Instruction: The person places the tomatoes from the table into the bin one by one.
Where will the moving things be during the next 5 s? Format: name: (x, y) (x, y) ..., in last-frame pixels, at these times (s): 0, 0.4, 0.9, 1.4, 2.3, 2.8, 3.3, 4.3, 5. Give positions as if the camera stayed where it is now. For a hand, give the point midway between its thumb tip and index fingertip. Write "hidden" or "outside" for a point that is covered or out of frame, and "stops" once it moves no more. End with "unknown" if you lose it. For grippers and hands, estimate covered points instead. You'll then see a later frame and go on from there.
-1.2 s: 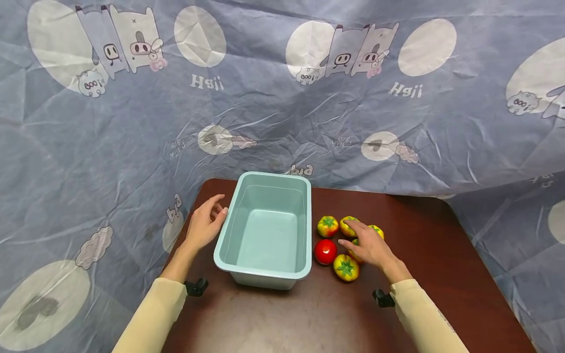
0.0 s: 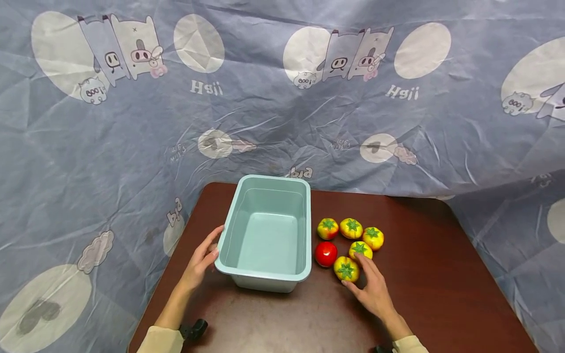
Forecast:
red and yellow tomato: (346, 270) (346, 269) (348, 265) (347, 248) (321, 225) (299, 227) (267, 246) stops
right hand: (355, 268) (352, 272) (357, 267) (356, 252) (330, 231) (306, 234) (306, 238) (334, 237) (336, 251)

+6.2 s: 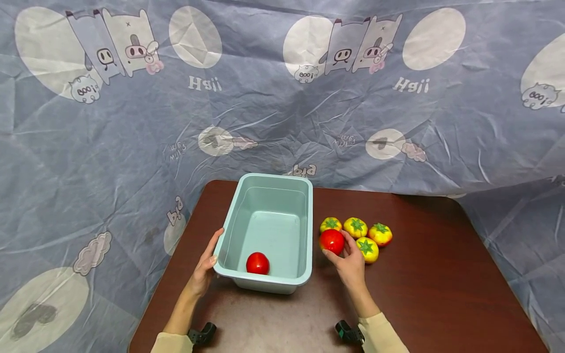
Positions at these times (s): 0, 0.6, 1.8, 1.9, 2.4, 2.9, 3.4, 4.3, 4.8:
red and yellow tomato: (332, 242) (332, 228) (267, 261) stops
right hand: (339, 240) (339, 225) (313, 228) (315, 229) (329, 233) (346, 239) (371, 244) (373, 250) (374, 251)

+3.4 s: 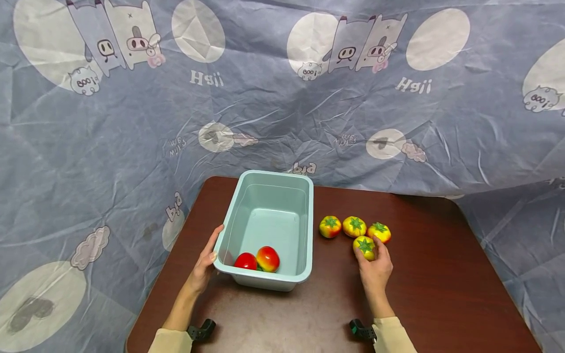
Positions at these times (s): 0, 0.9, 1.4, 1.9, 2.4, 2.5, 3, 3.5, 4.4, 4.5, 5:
red and yellow tomato: (365, 248) (364, 248) (363, 248) (359, 244) (350, 237) (348, 236) (333, 231) (315, 228) (258, 213) stops
right hand: (371, 243) (373, 249) (373, 250) (368, 246) (360, 239) (358, 238) (345, 232) (325, 229) (326, 234) (329, 233) (370, 225)

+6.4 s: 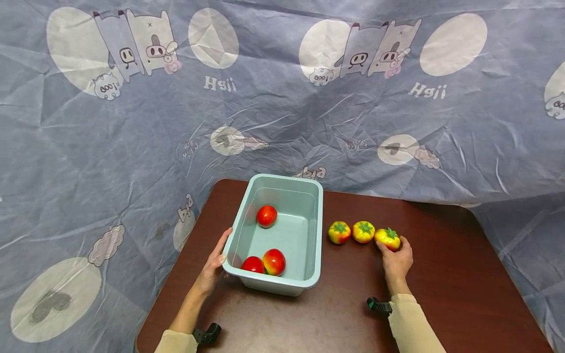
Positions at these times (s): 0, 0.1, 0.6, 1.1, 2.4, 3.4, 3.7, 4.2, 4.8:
red and yellow tomato: (388, 239) (388, 239) (388, 240) (382, 231) (344, 217) (308, 220) (307, 221) (293, 257) (293, 257)
right hand: (398, 240) (399, 240) (400, 240) (393, 230) (355, 215) (319, 219) (316, 219) (322, 220) (338, 221)

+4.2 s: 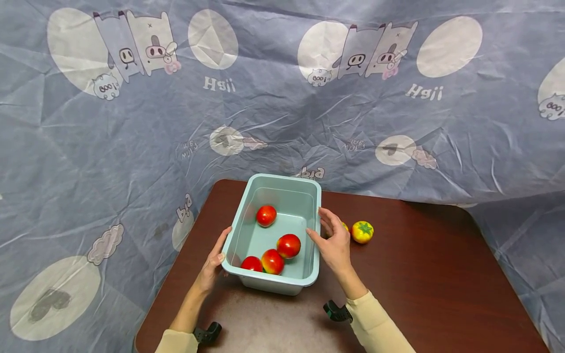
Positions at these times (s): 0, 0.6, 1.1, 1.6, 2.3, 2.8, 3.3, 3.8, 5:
red and yellow tomato: (362, 231) (362, 231) (362, 231) (361, 231) (361, 231) (363, 231) (358, 221) (344, 211) (302, 210)
right hand: (321, 219) (336, 221) (360, 226) (373, 231) (371, 232) (372, 231) (366, 221) (354, 211) (324, 205)

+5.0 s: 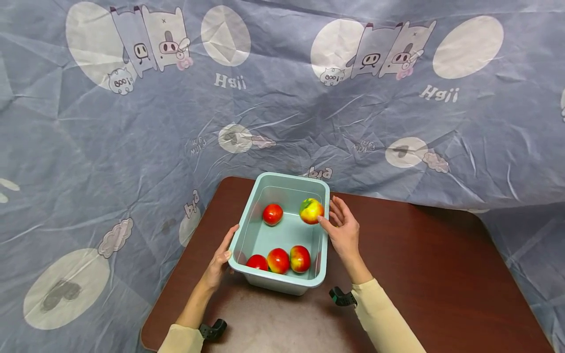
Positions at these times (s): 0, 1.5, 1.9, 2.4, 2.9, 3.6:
red and yellow tomato: (312, 211) (277, 238) stops
red and yellow tomato: hidden (344, 233) (345, 233) (346, 234) (346, 220) (330, 208)
right hand: (333, 207) (359, 230) (356, 233) (355, 233) (356, 219) (339, 208)

